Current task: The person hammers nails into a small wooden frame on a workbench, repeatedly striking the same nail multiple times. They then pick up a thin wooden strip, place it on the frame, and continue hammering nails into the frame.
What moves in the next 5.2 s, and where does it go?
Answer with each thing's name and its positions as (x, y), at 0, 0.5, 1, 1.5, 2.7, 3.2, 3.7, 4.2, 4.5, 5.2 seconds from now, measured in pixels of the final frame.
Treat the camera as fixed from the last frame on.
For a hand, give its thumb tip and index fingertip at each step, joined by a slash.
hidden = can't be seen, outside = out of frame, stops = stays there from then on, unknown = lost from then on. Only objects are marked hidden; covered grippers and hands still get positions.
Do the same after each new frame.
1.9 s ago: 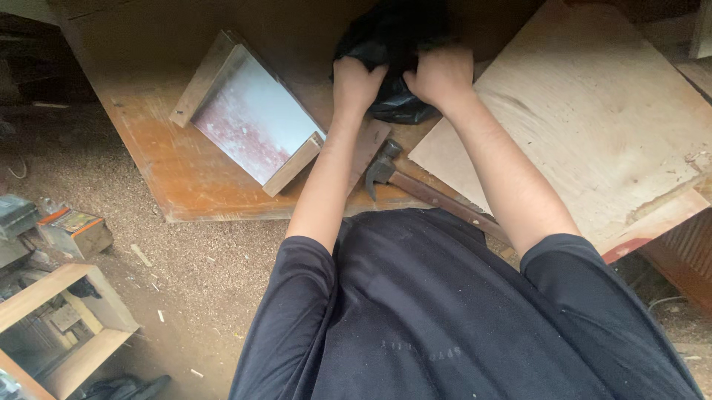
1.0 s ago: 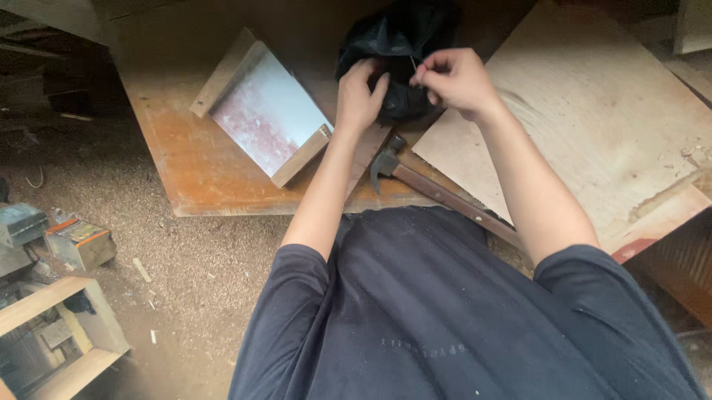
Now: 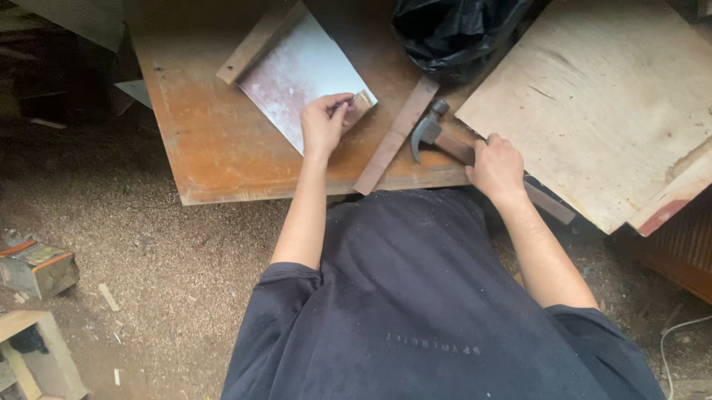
claw hammer with wooden handle: (467, 153) (468, 152) (468, 151) (470, 151) (401, 118) (399, 111) (405, 111) (409, 111) (402, 113) (397, 122)
small metal nail: (348, 107) (350, 106) (350, 98) (356, 102) hidden (363, 103) stops
left hand: (345, 102)/(350, 93) (338, 95)/(344, 92) (356, 99)/(354, 94) (360, 102)/(355, 99) (364, 104)/(363, 101) (367, 104)/(363, 95) (373, 123)/(356, 100) (371, 124)/(360, 104) stops
right hand: (468, 170)/(479, 150) (472, 170)/(484, 145) (473, 171)/(480, 144) (473, 169)/(480, 143) (414, 146)/(403, 106) (411, 136)/(398, 96) (416, 140)/(405, 99) (414, 142)/(411, 109) (415, 141)/(408, 108) (410, 147)/(406, 119)

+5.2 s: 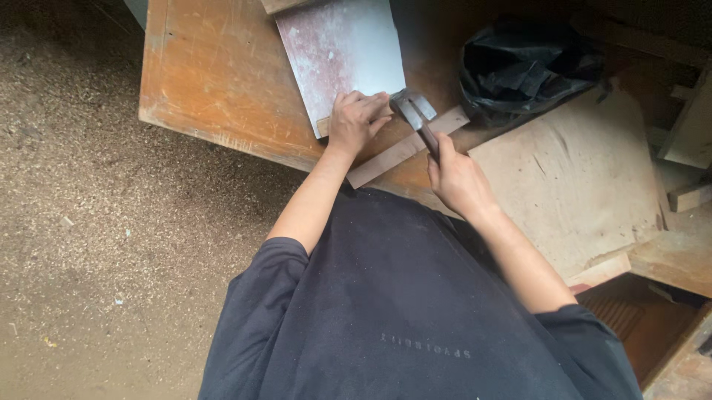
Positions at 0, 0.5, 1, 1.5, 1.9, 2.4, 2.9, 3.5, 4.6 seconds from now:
claw hammer with wooden handle: (426, 132) (437, 132) (421, 136) (447, 131) (453, 139) (437, 137) (454, 131) (443, 130) (453, 139)
left hand: (385, 119)/(385, 96) (386, 120)/(385, 97) (385, 121)/(385, 98) (380, 100)/(382, 94) (366, 97)/(364, 71) (372, 97)/(361, 64) (373, 96)/(360, 62) (371, 95)/(361, 62) (366, 91)/(365, 59)
right hand: (429, 160)/(437, 133) (435, 162)/(447, 136) (428, 164)/(435, 141) (442, 162)/(453, 140) (442, 161)/(452, 135) (438, 164)/(448, 139) (460, 156)/(469, 153) (440, 165)/(454, 140) (445, 171)/(456, 149)

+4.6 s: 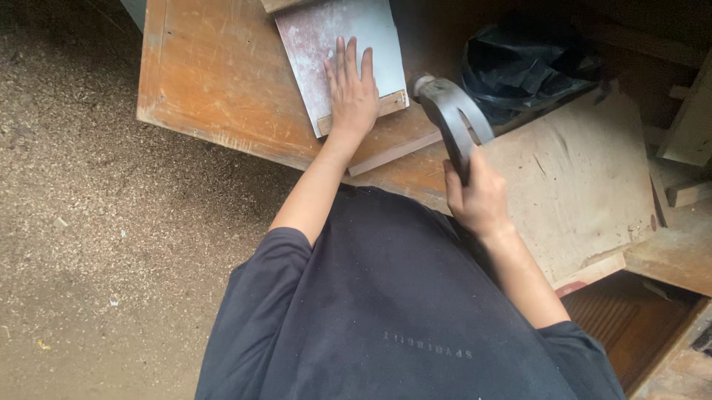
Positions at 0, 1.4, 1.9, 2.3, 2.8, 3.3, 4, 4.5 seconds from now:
claw hammer with wooden handle: (458, 133) (433, 128) (445, 126) (436, 125) (436, 126) (435, 125) (531, 156) (438, 126)
right hand: (449, 167)/(461, 144) (434, 156)/(446, 134) (440, 160)/(452, 140) (441, 155)/(448, 141) (435, 156)/(449, 135) (439, 158)/(447, 141) (495, 178)/(495, 160) (435, 153)/(447, 140)

